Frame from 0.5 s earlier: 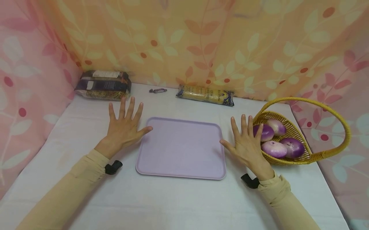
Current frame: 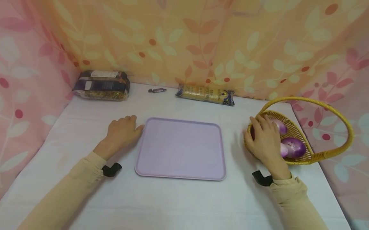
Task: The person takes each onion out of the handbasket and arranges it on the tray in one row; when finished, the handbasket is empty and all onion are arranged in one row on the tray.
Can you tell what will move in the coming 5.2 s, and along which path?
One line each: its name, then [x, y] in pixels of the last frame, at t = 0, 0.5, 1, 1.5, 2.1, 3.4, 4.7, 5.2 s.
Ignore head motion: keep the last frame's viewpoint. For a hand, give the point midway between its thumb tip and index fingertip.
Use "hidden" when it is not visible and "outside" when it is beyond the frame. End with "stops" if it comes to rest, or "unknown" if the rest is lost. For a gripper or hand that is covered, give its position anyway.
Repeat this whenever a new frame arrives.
dark purple onion: [264, 132] [264, 132] [262, 129] [217, 127] [168, 135] [152, 135] stops
pale pink-purple onion: [283, 150] [283, 150] [283, 150] [283, 150] [283, 150] hidden [207, 136] [178, 135]
left hand: [138, 124] [139, 138] stops
right hand: [248, 124] [262, 134] [262, 127] [218, 126] [167, 137] [258, 132] [206, 134] [178, 135]

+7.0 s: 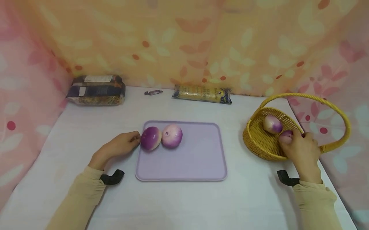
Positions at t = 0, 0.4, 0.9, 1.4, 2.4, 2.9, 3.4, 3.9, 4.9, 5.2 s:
large purple and white onion: [288, 139] [248, 126] [204, 139] [192, 138] [187, 141] stops
small purple and white onion: [272, 125] [272, 125] [272, 125] [272, 125] [272, 125] [270, 121] [269, 124] [272, 127] [214, 139] [210, 138]
right hand: [291, 135] [251, 127] [205, 139] [196, 141] [198, 132] [269, 116] [266, 122] [268, 123] [210, 142] [204, 141]

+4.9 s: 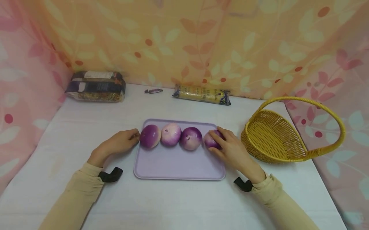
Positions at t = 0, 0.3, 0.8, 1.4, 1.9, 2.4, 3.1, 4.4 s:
left hand: [137, 140] [137, 140] [138, 140] [141, 124] [169, 133] [166, 134] [153, 133] [158, 134]
right hand: [209, 142] [203, 141] [204, 140] [201, 140] [191, 140] [195, 138] [208, 141] [208, 139]

